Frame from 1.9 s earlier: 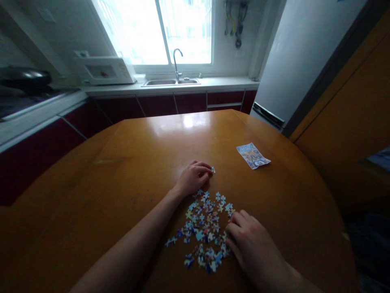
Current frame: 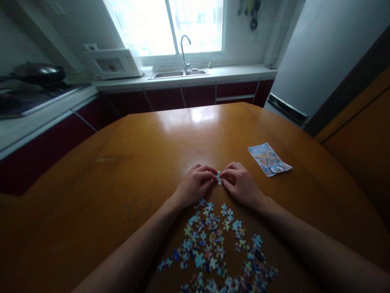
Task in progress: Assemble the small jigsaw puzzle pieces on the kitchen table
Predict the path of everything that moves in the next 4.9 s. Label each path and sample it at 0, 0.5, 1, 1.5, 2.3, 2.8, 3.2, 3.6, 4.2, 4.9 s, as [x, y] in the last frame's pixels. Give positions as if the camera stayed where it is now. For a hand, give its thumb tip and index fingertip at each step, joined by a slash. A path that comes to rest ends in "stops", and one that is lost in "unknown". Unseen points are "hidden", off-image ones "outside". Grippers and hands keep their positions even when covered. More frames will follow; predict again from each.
left hand: [214, 180]/[219, 184] [213, 180]/[221, 180] [208, 177]/[216, 172] [217, 183]/[220, 175] [216, 179]/[218, 175] [213, 179]/[219, 182] [210, 180]/[220, 185] [211, 179]/[221, 180] [209, 180]/[222, 182] [208, 180]/[220, 184]
right hand: [224, 179]/[221, 179] [230, 170]/[223, 171] [231, 173]/[223, 174] [229, 174]/[223, 175] [228, 174]/[223, 175] [229, 175]/[222, 179] [227, 179]/[221, 186] stops

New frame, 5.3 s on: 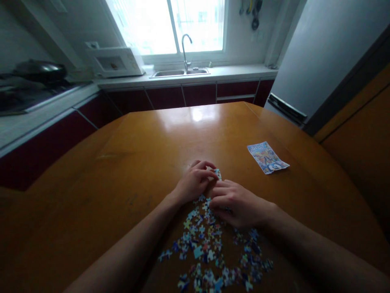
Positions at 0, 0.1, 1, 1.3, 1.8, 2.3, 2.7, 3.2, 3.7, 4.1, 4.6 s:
blue patterned puzzle piece: hidden hidden [225, 170] [225, 171] [217, 175] [218, 180] stops
left hand: [211, 177]/[218, 181] [210, 178]/[218, 182] [209, 178]/[219, 181] [215, 178]/[221, 177] [220, 181]/[218, 176] [219, 182]/[221, 183] [220, 185]/[223, 187] [218, 182]/[220, 182] [219, 185]/[219, 183] [219, 186]/[220, 185] [213, 179]/[218, 182]
right hand: [217, 211]/[215, 214] [216, 213]/[218, 216] [226, 168]/[224, 164] [227, 168]/[223, 164] [219, 177]/[218, 175] [228, 166]/[225, 168] [227, 168]/[223, 171] [228, 173]/[221, 172] [225, 178]/[221, 184] [225, 179]/[222, 185] [228, 178]/[223, 185]

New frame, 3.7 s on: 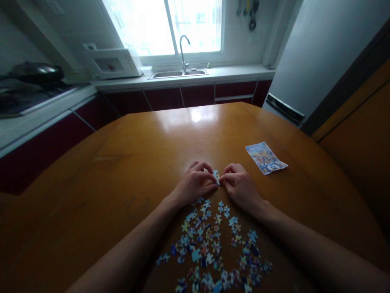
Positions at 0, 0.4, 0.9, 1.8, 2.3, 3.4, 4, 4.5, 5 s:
left hand: [217, 186]/[217, 184] [218, 187]/[218, 186] [211, 180]/[216, 183] [213, 176]/[215, 177] [213, 177]/[218, 178] [212, 179]/[219, 178] [212, 180]/[219, 180] [208, 181]/[218, 184] [208, 181]/[218, 184]
right hand: [224, 179]/[220, 185] [224, 180]/[220, 186] [227, 179]/[221, 187] [222, 180]/[219, 180] [218, 184]/[217, 180] [226, 177]/[223, 177] [225, 178]/[221, 185] stops

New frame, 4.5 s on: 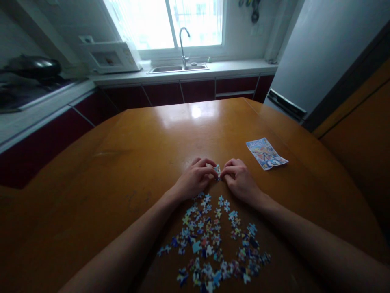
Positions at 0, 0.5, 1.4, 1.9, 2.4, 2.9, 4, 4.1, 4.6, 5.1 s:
left hand: [208, 176]/[218, 179] [209, 176]/[218, 179] [209, 176]/[219, 179] [211, 172]/[218, 170] [211, 173]/[219, 173] [211, 172]/[219, 171] [211, 173]/[218, 177] stops
right hand: [225, 174]/[221, 181] [226, 173]/[221, 178] [225, 173]/[220, 180] [225, 174]/[221, 180] [225, 173]/[221, 180] [225, 174]/[221, 180] [251, 249]/[250, 259] [257, 261]/[254, 271] [257, 265]/[253, 271] [269, 274]/[251, 268]

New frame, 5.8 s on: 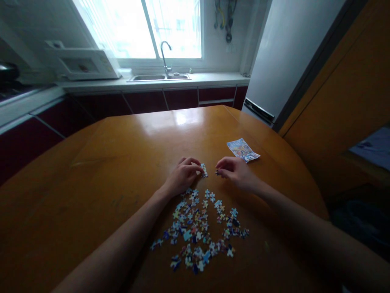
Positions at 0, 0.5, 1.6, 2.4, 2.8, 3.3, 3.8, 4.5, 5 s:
blue and purple puzzle piece: [218, 173] [207, 173] [205, 180] stops
left hand: [198, 172]/[204, 174] [200, 174]/[204, 175] [200, 174]/[205, 175] [197, 173]/[205, 176] [200, 176]/[208, 178] [198, 176]/[207, 178] [197, 171]/[202, 174] [205, 178]/[205, 172] [204, 176]/[206, 170]
right hand: [218, 171]/[216, 170] [210, 171]/[208, 173] [210, 179]/[206, 182] [214, 172]/[209, 173] [211, 177]/[208, 182] [212, 175]/[209, 181] [217, 170]/[212, 173] [209, 179]/[207, 180] [209, 176]/[209, 177]

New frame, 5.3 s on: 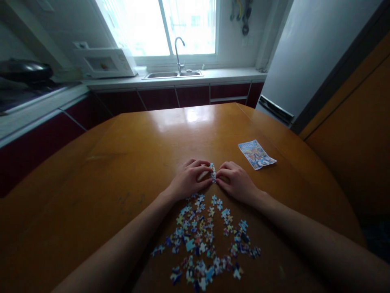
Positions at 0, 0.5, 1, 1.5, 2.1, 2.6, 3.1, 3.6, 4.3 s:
multicolored puzzle piece: hidden hidden hidden hidden hidden hidden [207, 222] [211, 191] [218, 180]
right hand: [217, 180]/[217, 180] [218, 179]/[217, 180] [218, 179]/[217, 180] [218, 179]/[218, 180] [219, 176]/[217, 179] [210, 214]/[210, 217] [209, 224]/[210, 224] [216, 190]/[217, 194] [219, 178]/[217, 181]

